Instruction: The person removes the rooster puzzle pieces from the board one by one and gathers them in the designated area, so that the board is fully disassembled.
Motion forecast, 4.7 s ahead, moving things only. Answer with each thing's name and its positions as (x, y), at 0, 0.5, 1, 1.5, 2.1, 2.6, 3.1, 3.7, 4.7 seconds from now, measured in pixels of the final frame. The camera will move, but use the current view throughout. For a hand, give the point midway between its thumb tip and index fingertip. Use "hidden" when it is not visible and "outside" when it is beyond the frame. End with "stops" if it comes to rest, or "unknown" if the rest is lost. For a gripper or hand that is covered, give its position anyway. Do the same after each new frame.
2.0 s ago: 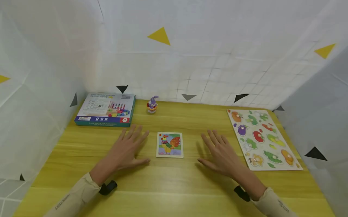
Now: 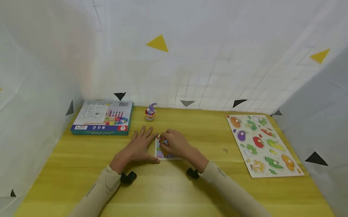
rooster head puzzle piece: (162, 139) (162, 139) (162, 139) (162, 139) (160, 140) (164, 137) (174, 138) (185, 138) (188, 138)
right hand: (164, 142) (163, 141) (163, 142) (163, 141) (161, 140) (164, 138) (173, 140) (185, 139) (187, 140)

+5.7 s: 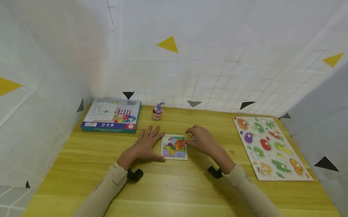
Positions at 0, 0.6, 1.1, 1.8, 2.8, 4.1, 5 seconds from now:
rooster chest puzzle piece: (167, 147) (167, 147) (167, 147) (167, 147) (167, 147) (167, 145) (176, 146)
right hand: (189, 138) (178, 140) (171, 142) (168, 145) (168, 146) (168, 146) (179, 148)

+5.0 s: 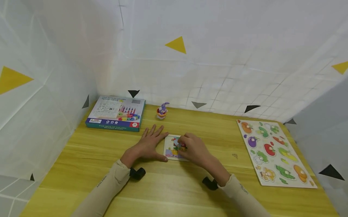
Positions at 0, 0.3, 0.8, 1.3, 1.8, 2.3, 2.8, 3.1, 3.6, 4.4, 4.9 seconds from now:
rooster chest puzzle piece: (179, 146) (184, 148) (192, 149) (197, 149) (198, 150) (197, 150) hidden hidden hidden (198, 151) (198, 151)
right hand: (182, 148) (187, 149) (193, 151) (198, 152) (199, 152) (198, 151) (191, 150) (185, 150) (177, 150) (172, 152) (170, 153)

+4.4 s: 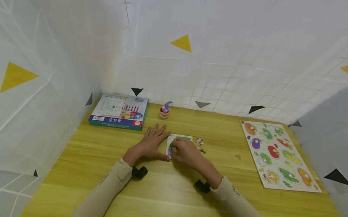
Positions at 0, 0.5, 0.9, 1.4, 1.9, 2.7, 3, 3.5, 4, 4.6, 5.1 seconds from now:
purple corner puzzle piece: (171, 153) (171, 153) (171, 153) (172, 152) (172, 152) (182, 155) (188, 157) (194, 160) (200, 161) stops
right hand: (174, 152) (172, 153) (172, 153) (172, 154) (172, 154) (182, 155) (188, 158) (195, 163) (201, 162) stops

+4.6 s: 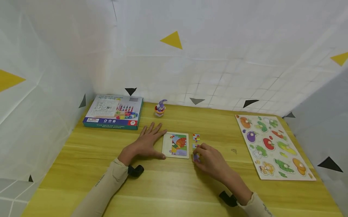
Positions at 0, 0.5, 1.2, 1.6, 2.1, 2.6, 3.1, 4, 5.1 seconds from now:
right hand: (198, 159) (198, 160) (197, 158) (197, 154) (194, 151) (189, 148) (183, 144) (177, 139) (175, 139)

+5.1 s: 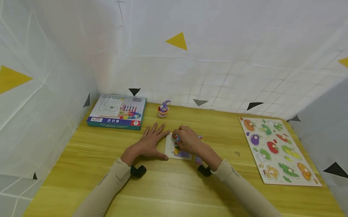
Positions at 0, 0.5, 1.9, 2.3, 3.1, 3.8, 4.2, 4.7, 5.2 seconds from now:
blue sky puzzle piece: (178, 139) (178, 139) (201, 138) (207, 139) (210, 140) stops
right hand: (178, 140) (178, 140) (201, 140) (208, 140) (210, 141) (208, 140) (201, 141) (191, 143) (182, 145)

